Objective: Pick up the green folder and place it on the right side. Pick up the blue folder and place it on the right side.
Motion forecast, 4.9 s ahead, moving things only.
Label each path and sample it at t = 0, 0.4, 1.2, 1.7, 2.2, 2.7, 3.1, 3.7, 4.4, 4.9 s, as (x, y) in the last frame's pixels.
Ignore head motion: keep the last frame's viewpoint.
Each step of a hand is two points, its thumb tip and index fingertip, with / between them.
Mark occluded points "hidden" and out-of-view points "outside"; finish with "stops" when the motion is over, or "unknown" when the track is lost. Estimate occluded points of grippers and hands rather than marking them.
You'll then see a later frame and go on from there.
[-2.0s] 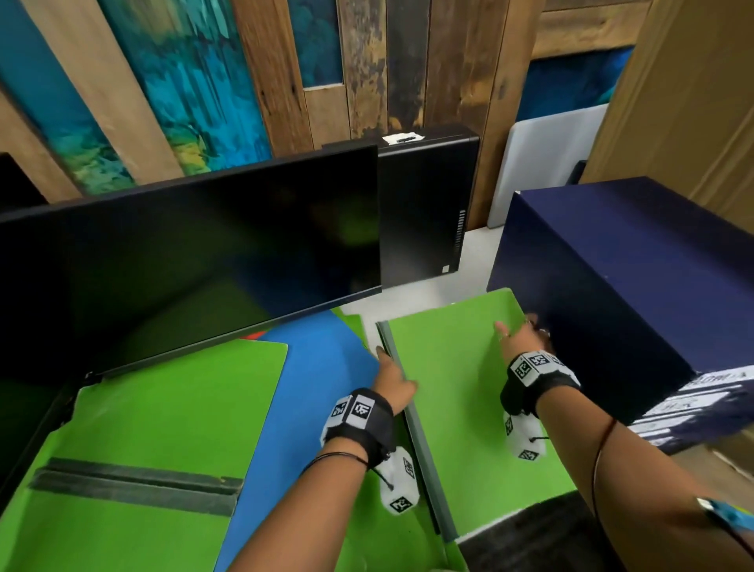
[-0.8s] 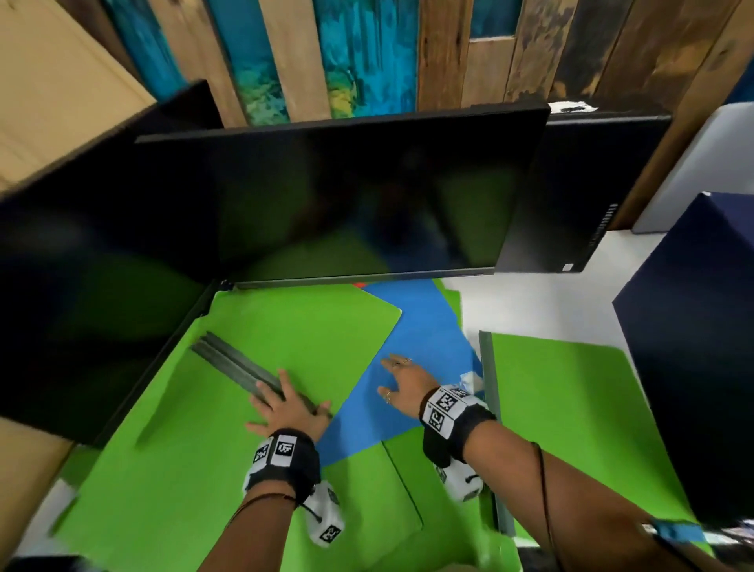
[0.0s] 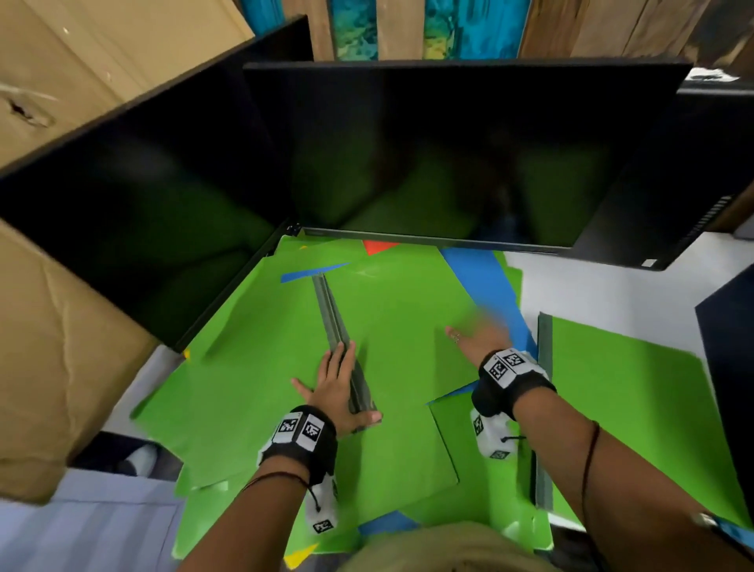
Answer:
green folder with grey spine and white scratch: (342, 351) (375, 360) (497, 264) (547, 290) (601, 368) (632, 424) (651, 420) stops
blue folder labelled ADMIN: (489, 289) (489, 289) (489, 289) (489, 289) (489, 289) (489, 289) (431, 305) (394, 326) (436, 338) (416, 343)
left hand: (384, 417)/(351, 340) (347, 351)/(316, 317) (470, 242)/(374, 122) (524, 265)/(548, 205) (534, 347)/(520, 316) (565, 390)/(544, 370) (429, 332)/(431, 302) (383, 364)/(369, 323) (418, 345)/(400, 324) (417, 332)/(406, 242)
right hand: (447, 328)/(486, 308) (495, 313)/(536, 322) (635, 264)/(586, 248) (588, 261)/(584, 242) (642, 337)/(707, 346) (621, 386)/(686, 378) (517, 340)/(510, 331) (503, 334)/(517, 329) (496, 267)/(462, 262) (416, 365)/(431, 344)

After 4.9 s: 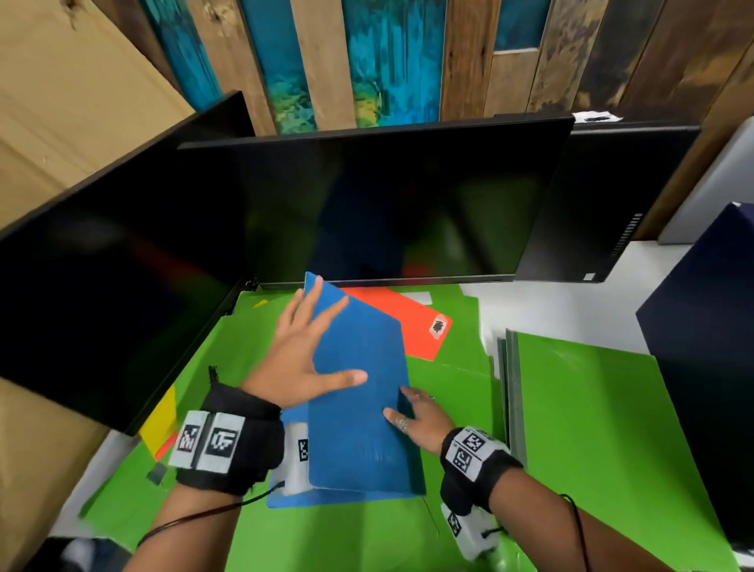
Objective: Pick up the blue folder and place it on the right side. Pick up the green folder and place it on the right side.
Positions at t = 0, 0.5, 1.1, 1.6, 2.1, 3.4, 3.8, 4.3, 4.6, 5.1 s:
blue folder labelled ADMIN: (359, 407) (363, 413) (373, 336) (404, 334) (513, 350) (621, 433) stops
green folder with black scribble: (236, 372) (236, 372) (236, 372) (236, 372) (236, 372) (236, 372) (236, 372) (286, 423) (298, 418) (326, 377)
left hand: (367, 389)/(352, 296) (365, 461)/(344, 389) (368, 357)/(402, 334) (406, 373)/(420, 336) (388, 300)/(393, 283) (526, 462)/(508, 420) (386, 381)/(399, 353) (361, 407)/(339, 374) (375, 399)/(351, 361) (396, 382)/(383, 329)
right hand: (384, 410)/(398, 384) (404, 390)/(399, 386) (383, 338)/(381, 300) (447, 323)/(441, 336) (547, 339)/(534, 337) (558, 434)/(603, 392) (506, 390)/(518, 360) (374, 414)/(388, 388) (393, 404)/(385, 387) (405, 365)/(415, 342)

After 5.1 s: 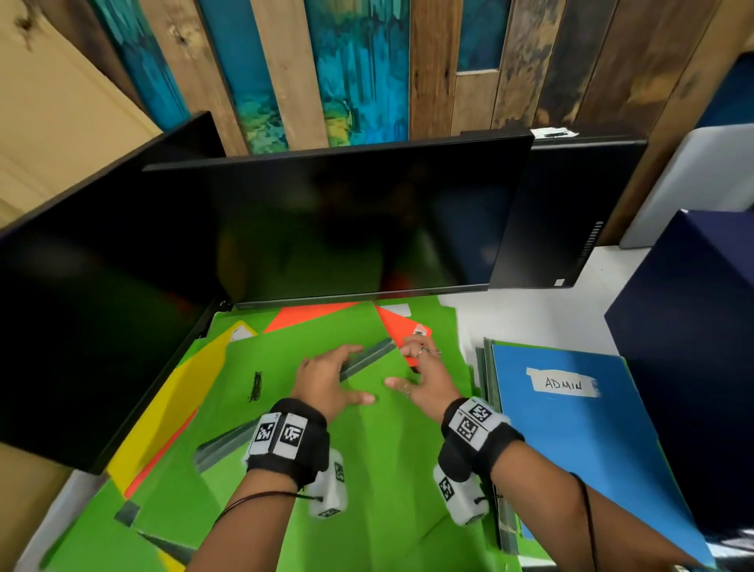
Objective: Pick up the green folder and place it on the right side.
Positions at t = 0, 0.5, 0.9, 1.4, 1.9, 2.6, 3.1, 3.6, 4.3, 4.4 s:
green folder with black scribble: (300, 401) (410, 305) (449, 335) (482, 352) (550, 419) (588, 445) (590, 430) stops
green folder with grey spine: (337, 450) (337, 450) (337, 450) (337, 450) (337, 450) (337, 450) (344, 441) (344, 417) (412, 368) (430, 355)
left hand: (377, 398)/(361, 345) (428, 315)/(408, 311) (422, 341)/(399, 348) (395, 361)/(397, 332) (483, 417)/(468, 370) (500, 435)/(485, 399) (344, 413)/(346, 357) (363, 350)/(355, 309) (393, 257)/(388, 193) (384, 252)/(382, 215)
right hand: (385, 381)/(394, 357) (504, 284)/(458, 309) (504, 355)/(497, 351) (547, 366)/(558, 339) (539, 416)/(576, 379) (529, 452)/(565, 408) (416, 424)/(427, 369) (370, 391)/(381, 332) (424, 288)/(437, 275) (449, 287)/(478, 270)

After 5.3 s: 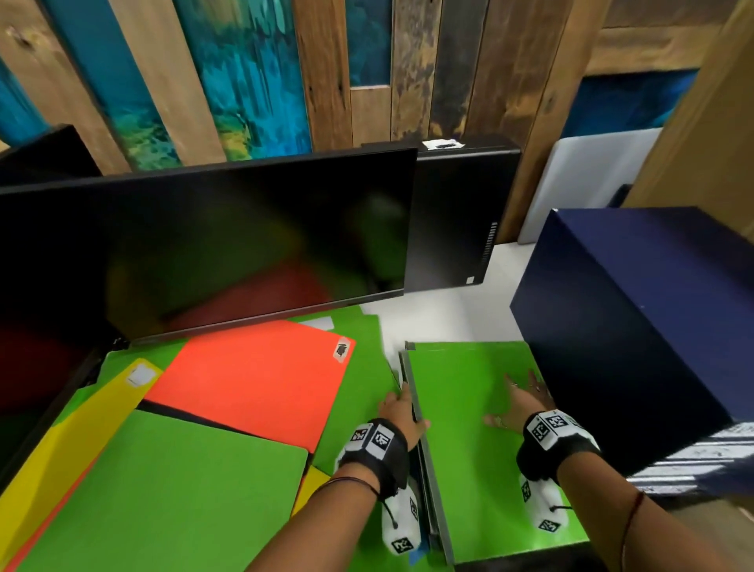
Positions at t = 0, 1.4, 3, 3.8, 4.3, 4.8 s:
green folder with grey spine: (489, 442) (478, 404) stops
green folder with grey spine: (171, 495) (205, 520) (203, 436) (161, 336) (141, 301) (153, 278)
red folder with black spine: (253, 380) (253, 380) (336, 399) (319, 389) (303, 407) (317, 423)
left hand: (427, 419)/(402, 383) (260, 487)/(221, 450) outside outside outside outside
right hand: (482, 420)/(508, 371) (293, 457)/(311, 433) (298, 506)/(298, 450) (314, 384)/(314, 378) (305, 433)/(307, 413) (289, 493)/(283, 428)

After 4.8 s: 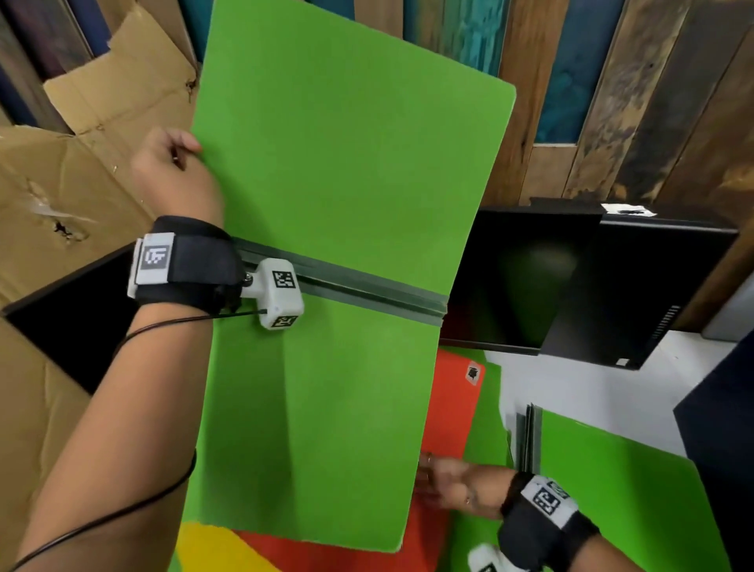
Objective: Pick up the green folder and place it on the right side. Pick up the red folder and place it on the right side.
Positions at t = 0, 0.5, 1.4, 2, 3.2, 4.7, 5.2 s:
green folder with grey spine: (336, 283) (392, 241) (415, 340) (396, 393) (624, 553) (634, 538) (634, 538)
red folder with black spine: (442, 454) (349, 500) (349, 500) (349, 500) (349, 500) (380, 425) (452, 456)
left hand: (178, 166)/(196, 143) (254, 217)/(274, 210) (344, 301)/(349, 270) (337, 356)/(327, 328) (536, 496)/(522, 450) (359, 336)/(330, 329) (443, 363)/(452, 348)
right hand: (396, 506)/(395, 444) (445, 352)/(499, 258) (471, 367)/(495, 372) (454, 418)/(504, 404) (589, 506)/(671, 499) (435, 450)/(421, 410) (498, 428)/(491, 397)

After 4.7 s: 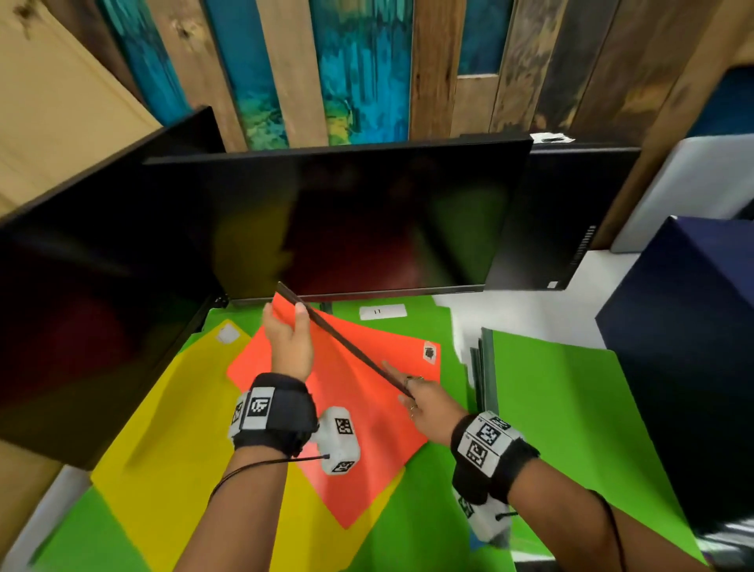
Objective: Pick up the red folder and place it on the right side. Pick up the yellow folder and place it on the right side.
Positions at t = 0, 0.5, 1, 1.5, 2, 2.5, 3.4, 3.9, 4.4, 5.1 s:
green folder with grey spine: (577, 425) (577, 425) (577, 425) (577, 425) (554, 522) hidden hidden hidden hidden hidden
red folder with black spine: (348, 383) (427, 394) (537, 399) (565, 433) (566, 409) (577, 317) (569, 313) (557, 335) (558, 417) (559, 414)
yellow folder: (188, 454) (188, 454) (188, 454) (188, 454) (188, 454) (188, 454) (188, 454) (188, 454) (188, 454) (247, 460)
left hand: (308, 300)/(274, 299) (399, 311)/(407, 294) (473, 345)/(464, 355) (514, 382)/(485, 396) (519, 370)/(504, 363) (489, 321)/(472, 272) (515, 289)/(451, 239) (467, 323)/(456, 311) (492, 388)/(476, 398) (304, 419)/(274, 397)
right hand: (403, 396)/(383, 362) (461, 361)/(448, 335) (562, 379)/(586, 381) (565, 413)/(614, 416) (587, 377)/(626, 396) (598, 319)/(617, 308) (574, 331)/(610, 304) (605, 339)/(641, 309) (597, 398)/(608, 389) (368, 424)/(383, 402)

